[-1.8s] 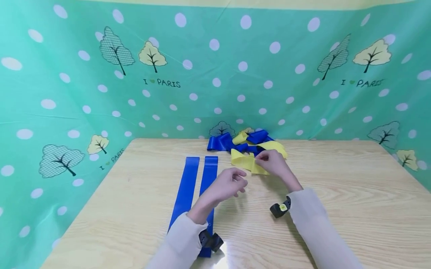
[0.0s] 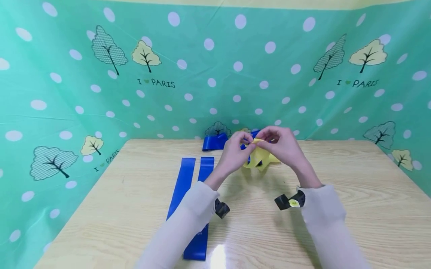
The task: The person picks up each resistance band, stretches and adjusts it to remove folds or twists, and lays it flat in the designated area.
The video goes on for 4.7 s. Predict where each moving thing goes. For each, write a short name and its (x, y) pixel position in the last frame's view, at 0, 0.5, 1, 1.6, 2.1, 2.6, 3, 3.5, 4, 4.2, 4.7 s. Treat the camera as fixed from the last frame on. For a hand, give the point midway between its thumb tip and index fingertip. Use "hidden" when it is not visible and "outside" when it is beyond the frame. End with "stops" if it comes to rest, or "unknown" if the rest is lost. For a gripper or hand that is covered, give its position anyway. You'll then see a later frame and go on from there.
yellow resistance band: (259, 155) (258, 148) (258, 155) (248, 166) (245, 174) (245, 182) (244, 183) (249, 186) (248, 191) (246, 192) (233, 198)
left hand: (253, 144) (252, 131) (256, 144) (246, 159) (241, 182) (241, 207) (240, 214) (242, 222) (241, 236) (238, 241) (224, 253)
right hand: (255, 141) (254, 126) (262, 130) (254, 159) (250, 172) (249, 162) (247, 149) (254, 144) (256, 145) (254, 144) (239, 145)

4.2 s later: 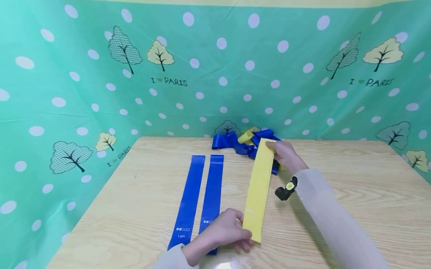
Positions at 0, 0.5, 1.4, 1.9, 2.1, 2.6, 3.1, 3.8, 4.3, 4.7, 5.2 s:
yellow resistance band: (259, 189) (246, 195) (235, 199) (236, 201) (235, 201) (238, 204) stops
blue resistance band: (275, 166) (275, 166) (275, 166) (275, 166) (275, 166) (275, 166) (275, 166) (271, 164) (273, 164) (282, 166) (285, 173)
left hand: (249, 237) (236, 249) (223, 257) (225, 258) (226, 261) (226, 260) (235, 246) (243, 214) (255, 198) (260, 180) (258, 177)
right hand: (264, 143) (249, 144) (236, 153) (236, 156) (235, 156) (242, 153) (262, 153) (271, 170) (273, 175) (270, 178) (266, 181)

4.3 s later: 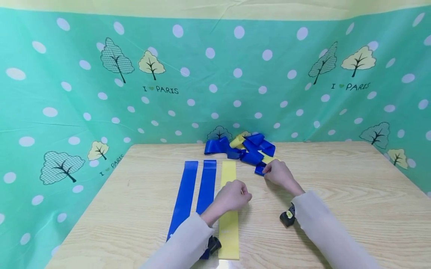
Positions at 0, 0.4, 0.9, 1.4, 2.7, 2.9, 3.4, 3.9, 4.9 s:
blue resistance band: (255, 159) (256, 159) (257, 165) (257, 169) (261, 156) (266, 150) (262, 141) (262, 137) (266, 161)
left hand: (246, 199) (251, 181) (250, 179) (249, 183) (251, 155) (251, 148) (251, 128) (258, 115) (261, 160)
right hand: (264, 176) (261, 180) (257, 182) (258, 171) (256, 164) (258, 157) (257, 156) (261, 146) (262, 143)

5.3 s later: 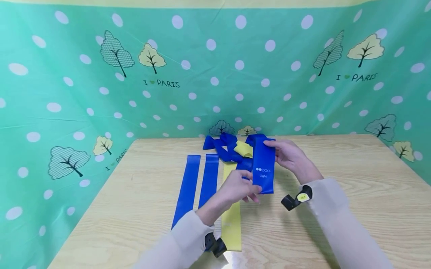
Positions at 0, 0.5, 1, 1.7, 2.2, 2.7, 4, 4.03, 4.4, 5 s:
blue resistance band: (264, 164) (265, 177) (265, 188) (267, 196) (267, 196) (264, 196) (262, 197) (262, 197) (261, 194) (260, 184)
left hand: (258, 185) (263, 211) (264, 229) (268, 251) (264, 251) (260, 251) (246, 196) (246, 196) (251, 196) (261, 189)
right hand: (263, 142) (261, 143) (262, 151) (264, 150) (266, 150) (263, 150) (259, 155) (259, 155) (256, 151) (257, 141)

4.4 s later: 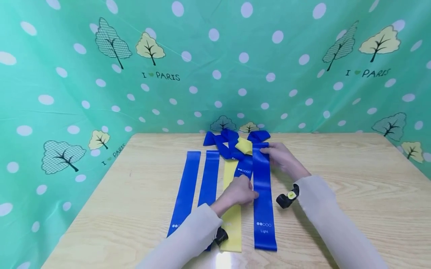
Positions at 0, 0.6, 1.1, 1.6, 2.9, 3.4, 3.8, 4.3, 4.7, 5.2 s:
blue resistance band: (263, 194) (263, 184) (269, 198) (261, 215) (254, 188) (254, 194) (256, 204) (258, 212) (258, 206) (252, 195)
left hand: (253, 197) (263, 189) (268, 220) (265, 239) (253, 226) (254, 235) (254, 246) (254, 253) (254, 253) (253, 242)
right hand: (259, 149) (260, 139) (267, 153) (248, 184) (250, 147) (253, 155) (253, 162) (252, 175) (250, 159) (249, 147)

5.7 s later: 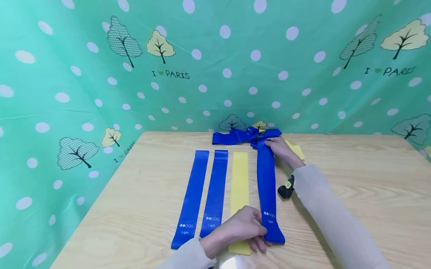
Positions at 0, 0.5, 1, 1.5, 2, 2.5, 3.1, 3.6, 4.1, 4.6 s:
blue resistance band: (267, 188) (265, 201) (267, 200) (269, 200) (270, 201) (270, 202) (270, 201) (269, 201) (269, 201) (259, 201)
left hand: (265, 233) (262, 251) (263, 253) (264, 254) (265, 255) (263, 257) (264, 226) (273, 250) (269, 263) (264, 264)
right hand: (265, 144) (261, 151) (263, 152) (266, 152) (268, 153) (273, 152) (279, 148) (272, 156) (266, 157) (259, 156)

